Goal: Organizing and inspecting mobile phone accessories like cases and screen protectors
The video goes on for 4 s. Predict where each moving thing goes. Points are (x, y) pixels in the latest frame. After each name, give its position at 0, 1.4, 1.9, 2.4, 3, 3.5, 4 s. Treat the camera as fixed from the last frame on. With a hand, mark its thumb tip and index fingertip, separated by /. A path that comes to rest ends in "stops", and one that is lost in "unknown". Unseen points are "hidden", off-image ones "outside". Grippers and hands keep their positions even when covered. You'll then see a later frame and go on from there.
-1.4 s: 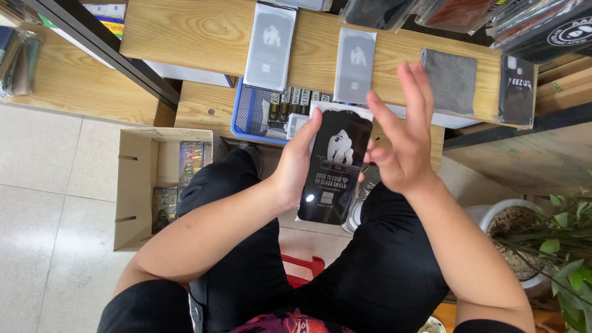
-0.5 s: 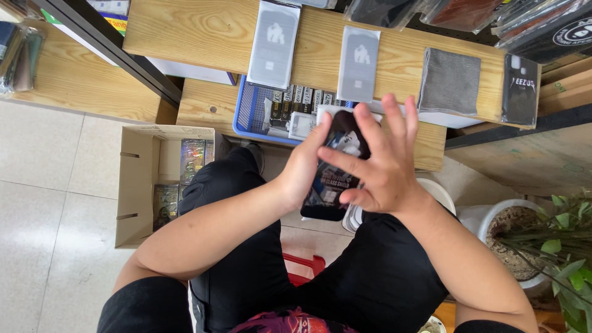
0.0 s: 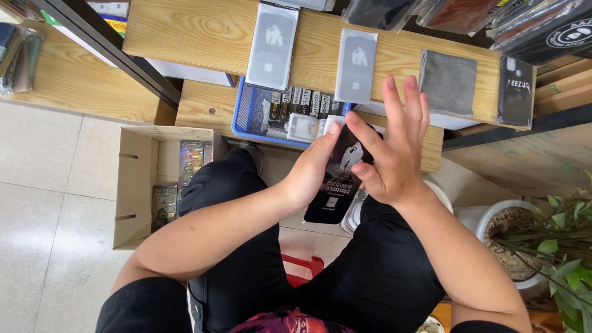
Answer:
black glass screen protector with gorilla logo: (339, 174) (319, 132) (292, 108) (309, 115) (295, 114) (298, 115) (319, 129)
translucent white protector sleeve: (331, 165) (312, 129) (287, 110) (302, 124) (298, 125) (300, 128) (305, 134)
left hand: (337, 123)/(369, 126) (288, 82)/(343, 87) (248, 68)/(283, 49) (265, 78)/(284, 54) (245, 71)/(283, 52) (251, 74)/(287, 58) (294, 91)/(305, 63)
right hand: (359, 170)/(347, 117) (353, 182)/(347, 117) (359, 208)/(334, 144) (347, 222)/(317, 168) (366, 205)/(343, 150) (363, 215)/(343, 157) (350, 237)/(320, 187)

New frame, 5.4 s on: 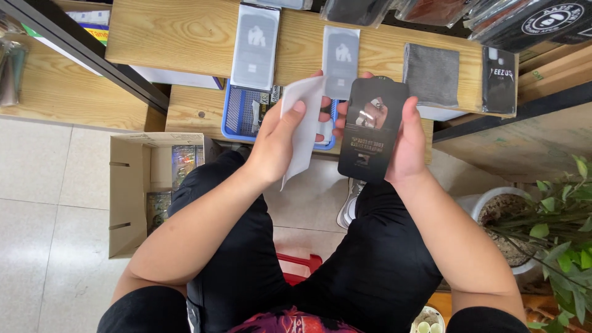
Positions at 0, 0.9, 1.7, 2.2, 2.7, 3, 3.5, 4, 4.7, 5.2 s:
black glass screen protector with gorilla logo: (373, 130) (379, 134) (387, 128) (411, 111) (374, 115) (332, 135) (324, 155) (322, 146) (314, 145) (329, 156)
translucent white protector sleeve: (302, 128) (310, 130) (319, 127) (326, 132) (339, 136) (318, 153) (324, 155) (322, 146) (314, 145) (329, 156)
left hand: (301, 106)/(319, 81) (307, 97)/(308, 104) (317, 117)/(308, 124) (326, 133)/(322, 134) (333, 142)/(334, 135) (332, 134)/(327, 139) (341, 130)/(340, 135) (331, 109)/(327, 123) (295, 90)/(297, 114) (340, 123)/(321, 121)
right hand: (414, 99)/(360, 79) (424, 109)/(372, 81) (432, 113)/(384, 73) (470, 97)/(452, 66) (418, 100)/(422, 75) (354, 126)/(355, 88) (339, 142)/(345, 114) (333, 142)/(349, 110) (307, 159)/(294, 160) (348, 124)/(342, 121)

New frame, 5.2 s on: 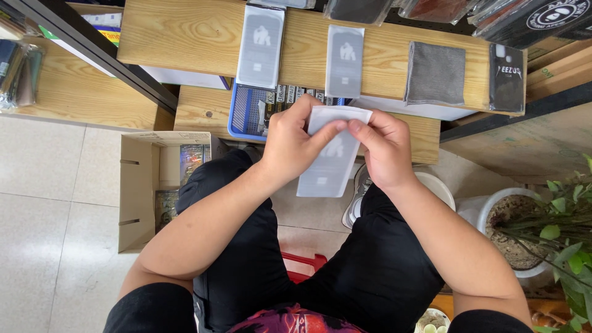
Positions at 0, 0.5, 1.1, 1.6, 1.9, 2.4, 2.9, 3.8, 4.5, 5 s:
black glass screen protector with gorilla logo: (331, 152) (331, 154) (322, 112) (279, 56) (259, 46) (262, 45) stops
translucent white protector sleeve: (331, 152) (331, 154) (322, 112) (279, 56) (259, 46) (262, 45) stops
black glass screen protector with gorilla logo: (345, 62) (345, 62) (345, 62) (345, 62) (345, 62) (345, 62) (345, 62) (345, 62) (347, 64) (354, 79)
translucent white protector sleeve: (345, 62) (345, 62) (345, 62) (345, 62) (345, 62) (345, 62) (345, 62) (345, 62) (347, 64) (354, 79)
left hand: (342, 119)/(324, 117) (342, 123)/(334, 131) (315, 99)/(315, 102) (275, 45)/(270, 31) (252, 38)/(237, 17) (258, 35)/(247, 27) (263, 45)/(244, 29) (348, 101)/(347, 92) (332, 114)/(331, 106) (327, 97)/(316, 84)
right hand: (351, 120)/(344, 118) (361, 112)/(356, 112) (317, 135)/(309, 149) (330, 133)/(325, 146) (343, 108)/(343, 112) (331, 83)/(368, 75) (337, 83)/(365, 79) (348, 83)/(366, 84) (352, 88)/(364, 90) (366, 108)/(368, 101)

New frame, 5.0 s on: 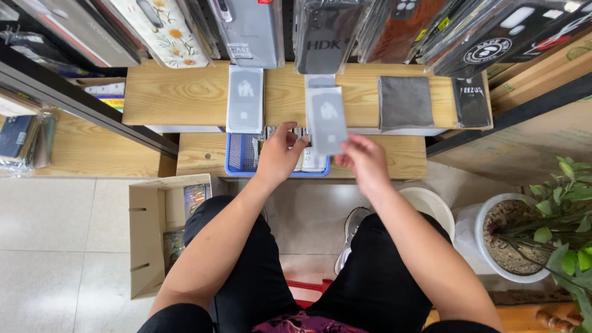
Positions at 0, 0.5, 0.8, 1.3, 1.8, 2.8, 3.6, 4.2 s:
black glass screen protector with gorilla logo: (327, 120) (306, 136) (306, 141) (306, 139) (308, 134) (381, 122) (315, 166) (306, 160)
translucent white protector sleeve: (327, 120) (305, 134) (306, 139) (305, 144) (306, 156) (337, 195) (311, 165) (302, 161)
left hand: (305, 138)/(296, 127) (294, 111)/(332, 118) (296, 116)/(331, 128) (295, 119)/(327, 128) (298, 126)/(330, 140) (334, 159)/(370, 184) (296, 130)/(333, 149) (282, 126)/(322, 133)
right hand: (343, 143)/(344, 136) (311, 160)/(307, 174) (308, 170)/(311, 186) (303, 177)/(304, 185) (351, 135)/(336, 138) (424, 83)/(393, 77) (346, 142)/(326, 111) (319, 179)/(298, 142)

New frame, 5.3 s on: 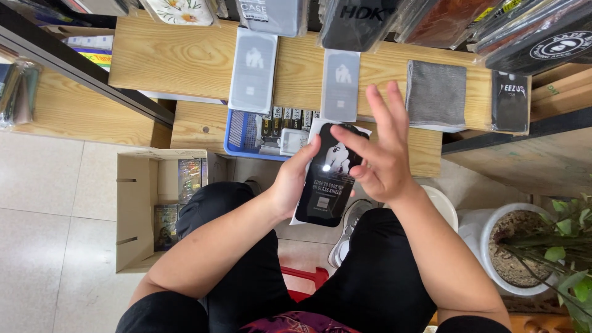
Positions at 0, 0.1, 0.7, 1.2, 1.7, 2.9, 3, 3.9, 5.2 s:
black glass screen protector with gorilla logo: (329, 175) (331, 178) (310, 151) (334, 177) (317, 152) (333, 176) (332, 175) (323, 160) (284, 128)
translucent white protector sleeve: (324, 171) (325, 172) (305, 153) (322, 174) (311, 156) (318, 174) (318, 174) (310, 161) (285, 138)
left hand: (318, 135)/(354, 150) (322, 141)/(357, 154) (285, 106)/(338, 119) (323, 144)/(358, 156) (296, 114)/(338, 124) (330, 145)/(352, 151) (330, 146)/(350, 150) (302, 120)/(339, 128) (244, 96)/(266, 72)
right hand: (354, 178)/(332, 131) (360, 173)/(340, 121) (304, 229)/(280, 189) (354, 182)/(331, 134) (321, 224)/(301, 173) (355, 174)/(347, 117) (355, 172)/(351, 116) (352, 180)/(351, 113) (332, 218)/(307, 172)

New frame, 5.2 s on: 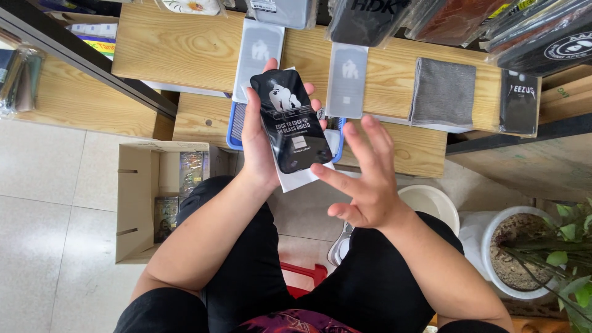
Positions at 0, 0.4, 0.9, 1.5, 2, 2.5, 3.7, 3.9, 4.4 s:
black glass screen protector with gorilla logo: (290, 121) (288, 121) (306, 128) (335, 154) (344, 161) (355, 155) (386, 148) stops
translucent white protector sleeve: (290, 131) (291, 132) (293, 139) (316, 155) (332, 154) (331, 151) (319, 150) (319, 151) (316, 145)
left hand: (250, 88)/(274, 64) (246, 88)/(274, 65) (275, 98)/(287, 71) (329, 136)/(338, 95) (365, 178)/(358, 109) (360, 165)/(340, 98) (315, 125)/(335, 100) (314, 125)/(334, 100) (311, 119)/(324, 106)
right hand: (337, 215)/(312, 167) (345, 213)/(324, 163) (330, 231)/(305, 182) (350, 202)/(327, 156) (369, 171)/(361, 117) (381, 136)/(361, 103) (429, 138)/(361, 120) (431, 135)/(374, 104) (437, 116)/(359, 111)

